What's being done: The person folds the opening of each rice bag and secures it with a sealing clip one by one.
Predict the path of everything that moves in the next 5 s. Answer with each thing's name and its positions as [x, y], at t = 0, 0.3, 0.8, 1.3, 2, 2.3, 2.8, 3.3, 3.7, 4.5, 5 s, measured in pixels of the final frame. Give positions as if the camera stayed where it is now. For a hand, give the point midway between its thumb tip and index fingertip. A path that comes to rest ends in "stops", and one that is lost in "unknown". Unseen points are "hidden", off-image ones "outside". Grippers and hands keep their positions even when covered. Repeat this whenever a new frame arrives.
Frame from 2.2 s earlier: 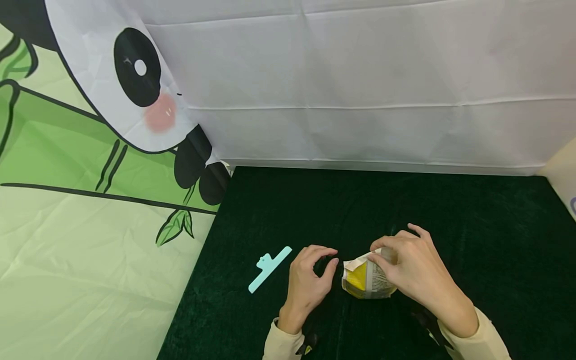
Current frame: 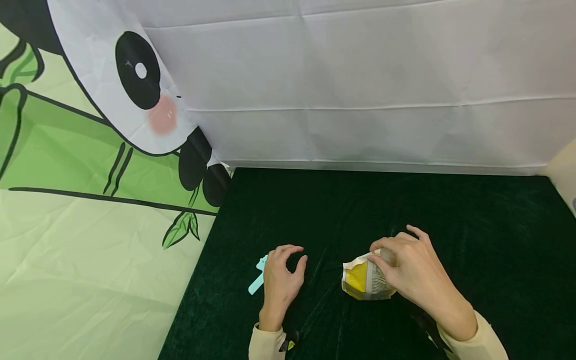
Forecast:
light teal sealing clip: [261, 274] [261, 274] [261, 274] [261, 274] [261, 274] [261, 274] [275, 263] [274, 264] [272, 265] [267, 271] [263, 273]
left hand: [297, 252] [295, 252] [290, 253] [283, 252] [277, 250] [276, 249] [271, 250] [271, 250] [271, 250] [264, 264] [261, 266]

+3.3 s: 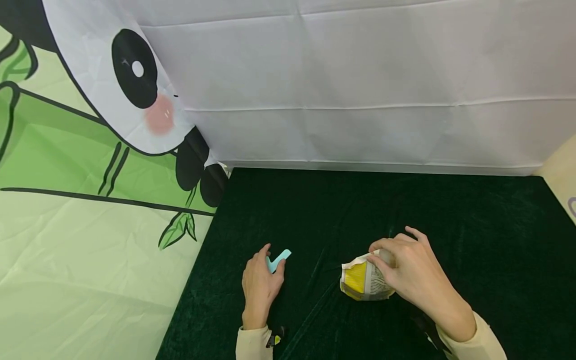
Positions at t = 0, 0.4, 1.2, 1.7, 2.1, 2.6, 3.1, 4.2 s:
light teal sealing clip: [273, 266] [269, 267] [258, 277] [248, 283] [245, 283] [253, 280] [259, 274] [268, 262]
left hand: [269, 251] [268, 250] [262, 265] [258, 267] [258, 267] [260, 265] [262, 262] [258, 256]

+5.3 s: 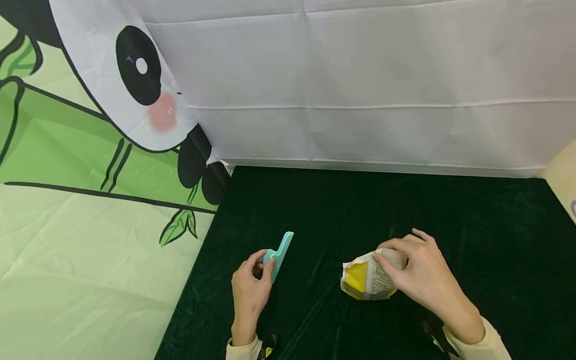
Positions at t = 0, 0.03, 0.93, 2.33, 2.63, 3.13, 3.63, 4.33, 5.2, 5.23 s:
light teal sealing clip: [276, 259] [276, 259] [289, 261] [297, 263] [300, 264] [305, 264] [310, 264] [316, 260] [332, 255] [333, 255]
left hand: [262, 254] [263, 254] [274, 256] [284, 257] [287, 257] [291, 258] [296, 259] [302, 254] [317, 250] [317, 250]

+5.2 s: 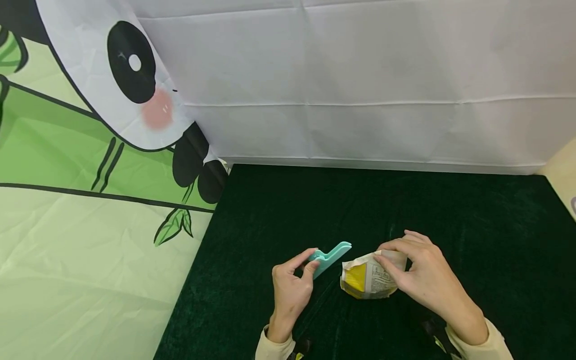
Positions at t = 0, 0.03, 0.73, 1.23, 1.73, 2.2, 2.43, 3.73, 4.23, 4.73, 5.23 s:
light teal sealing clip: [326, 260] [327, 260] [333, 260] [339, 265] [337, 267] [337, 268] [337, 268] [342, 260] stops
left hand: [311, 254] [311, 254] [318, 254] [322, 257] [322, 259] [322, 260] [322, 260] [327, 254] stops

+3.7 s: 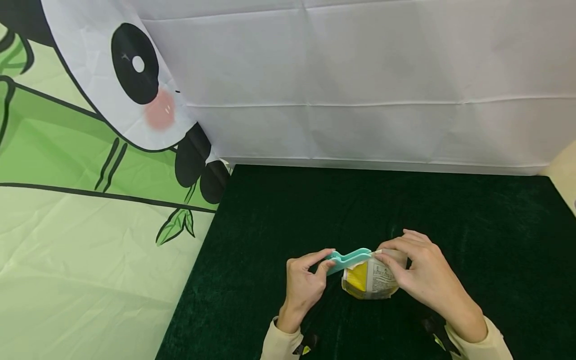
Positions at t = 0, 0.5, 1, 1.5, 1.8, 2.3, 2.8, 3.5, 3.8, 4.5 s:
yellow and white rice bag: [372, 276] [373, 274] [375, 273] [375, 273] [372, 275] [367, 281] [356, 293] [355, 293] [359, 291] [367, 284]
light teal sealing clip: [343, 261] [345, 259] [345, 259] [346, 258] [344, 261] [340, 268] [331, 276] [329, 276] [331, 275] [340, 272]
left hand: [327, 255] [330, 253] [331, 253] [329, 252] [328, 256] [325, 265] [315, 272] [313, 272] [315, 271] [323, 268]
right hand: [368, 255] [370, 254] [371, 254] [370, 254] [369, 255] [364, 260] [354, 271] [361, 257] [351, 271] [353, 271]

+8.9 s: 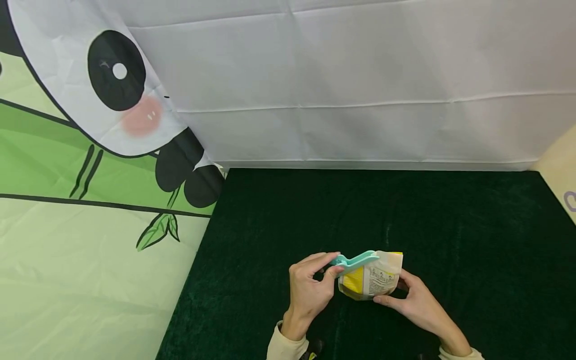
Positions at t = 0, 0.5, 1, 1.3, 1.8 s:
yellow and white rice bag: [371, 277] [366, 284] [358, 286] [351, 292] [345, 288]
light teal sealing clip: [350, 264] [345, 270] [340, 271] [333, 278] [325, 273]
left hand: [334, 259] [329, 264] [323, 265] [317, 271] [309, 266]
right hand: [367, 279] [361, 287] [353, 288] [345, 294] [340, 290]

